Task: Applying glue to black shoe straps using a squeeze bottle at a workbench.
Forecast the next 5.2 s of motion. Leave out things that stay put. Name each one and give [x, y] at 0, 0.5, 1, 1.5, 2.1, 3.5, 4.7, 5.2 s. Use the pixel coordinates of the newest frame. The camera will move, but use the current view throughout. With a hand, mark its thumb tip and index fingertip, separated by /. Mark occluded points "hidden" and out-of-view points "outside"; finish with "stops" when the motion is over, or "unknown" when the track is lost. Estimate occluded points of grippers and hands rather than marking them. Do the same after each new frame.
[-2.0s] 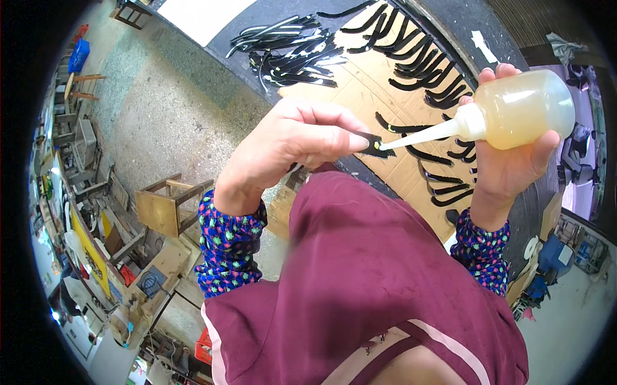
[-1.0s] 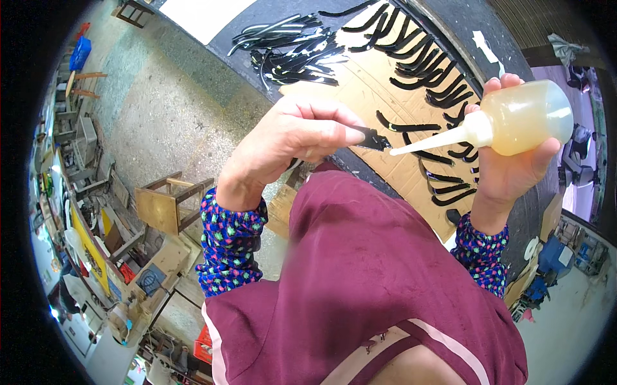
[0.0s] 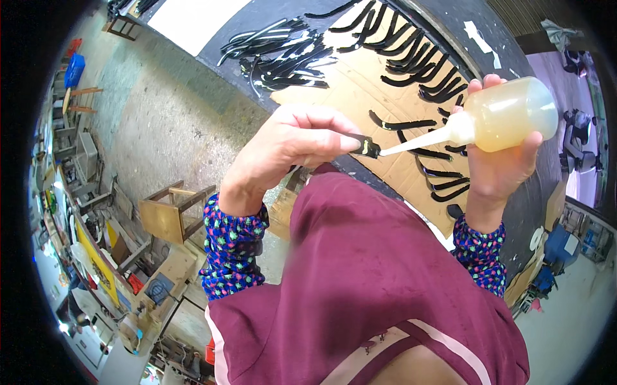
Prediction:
glue squeeze bottle: [501, 116] [509, 131] [511, 162] [515, 165] [499, 148] [530, 158] [542, 151] [540, 143]
black shoe strap: [362, 146] [468, 109] [435, 78] [437, 106] [415, 124] stops
black shoe strap: hidden [319, 109] [319, 109] [319, 109] [349, 125] [398, 132] [459, 150] [472, 157]
left hand: [348, 144]/[357, 138] [389, 139]/[390, 141] [388, 97]/[382, 101] [416, 114]/[422, 106] [339, 130]/[340, 122] [375, 137]/[374, 134] [413, 162]/[415, 158] [421, 168]/[421, 167]
right hand: [543, 139]/[509, 79] [544, 151]/[518, 105] [529, 170]/[520, 150] [532, 171]/[523, 154] [519, 155]/[509, 135] [556, 180]/[538, 130] [568, 180]/[548, 115] [569, 170]/[545, 109]

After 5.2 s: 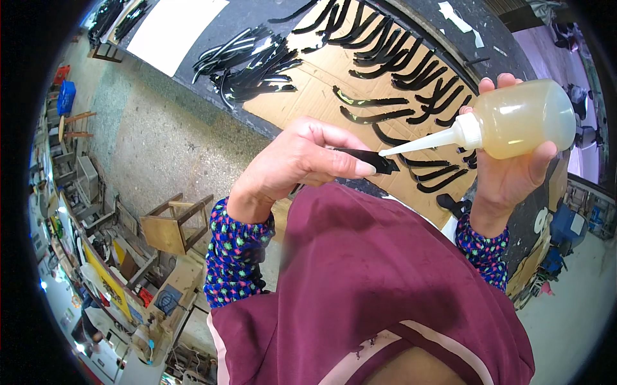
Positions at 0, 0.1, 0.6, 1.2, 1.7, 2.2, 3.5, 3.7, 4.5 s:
glue squeeze bottle: [516, 120] [515, 120] [511, 119] [510, 121] [509, 122] [507, 124] [430, 124] [431, 108] [379, 62]
black shoe strap: [364, 160] [364, 160] [366, 157] [365, 151] [364, 147] [363, 143] [285, 118] [297, 114] hidden
left hand: [363, 168]/[367, 166] [362, 170]/[369, 161] [363, 166]/[369, 158] [362, 159]/[370, 152] [364, 154]/[370, 151] [358, 149]/[366, 145] [245, 76]/[252, 76] [257, 79]/[262, 80] [313, 77]/[328, 62]
right hand: [556, 151]/[520, 79] [554, 149]/[517, 77] [551, 147]/[518, 78] [548, 147]/[516, 80] [548, 150]/[516, 84] [545, 151]/[513, 87] [462, 119]/[427, 104] [472, 106]/[427, 84] [435, 61]/[365, 27]

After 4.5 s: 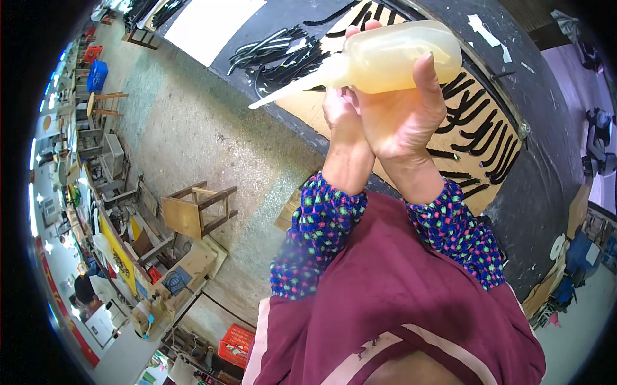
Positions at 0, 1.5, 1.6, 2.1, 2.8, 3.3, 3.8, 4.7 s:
glue squeeze bottle: [395, 59] [461, 50] [463, 51] [495, 95] [520, 211] [512, 187] [492, 182] [437, 138]
black shoe strap: hidden [399, 88] [388, 65] [388, 83] [388, 95] [382, 95] stops
black shoe strap: hidden hidden hidden hidden hidden hidden [297, 104] [279, 102]
left hand: [340, 75]/[356, 63] [389, 68]/[396, 72] [398, 63]/[405, 68] [325, 72]/[322, 66] [392, 96]/[395, 92] [300, 92]/[297, 84] [305, 97]/[299, 102] [281, 96]/[268, 89]
right hand: [442, 56]/[384, 29] [500, 62]/[460, 25] [507, 63]/[464, 27] [533, 114]/[499, 76] [531, 227]/[527, 206] [528, 201]/[518, 176] [514, 194]/[501, 171] [457, 143]/[442, 129]

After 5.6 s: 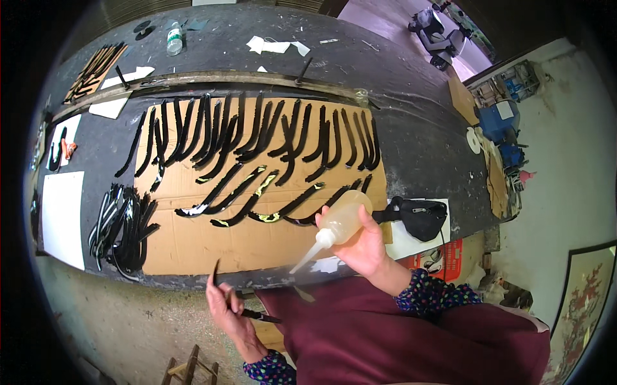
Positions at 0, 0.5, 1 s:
glue squeeze bottle: [343, 218] [411, 199] [358, 192]
black shoe strap: [241, 311] [299, 277] [207, 287]
left hand: [209, 288]/[215, 280] [288, 285]/[300, 276] [195, 286]/[180, 275]
right hand: [366, 206]/[336, 203] [441, 194]/[402, 174] [395, 182]/[349, 161]

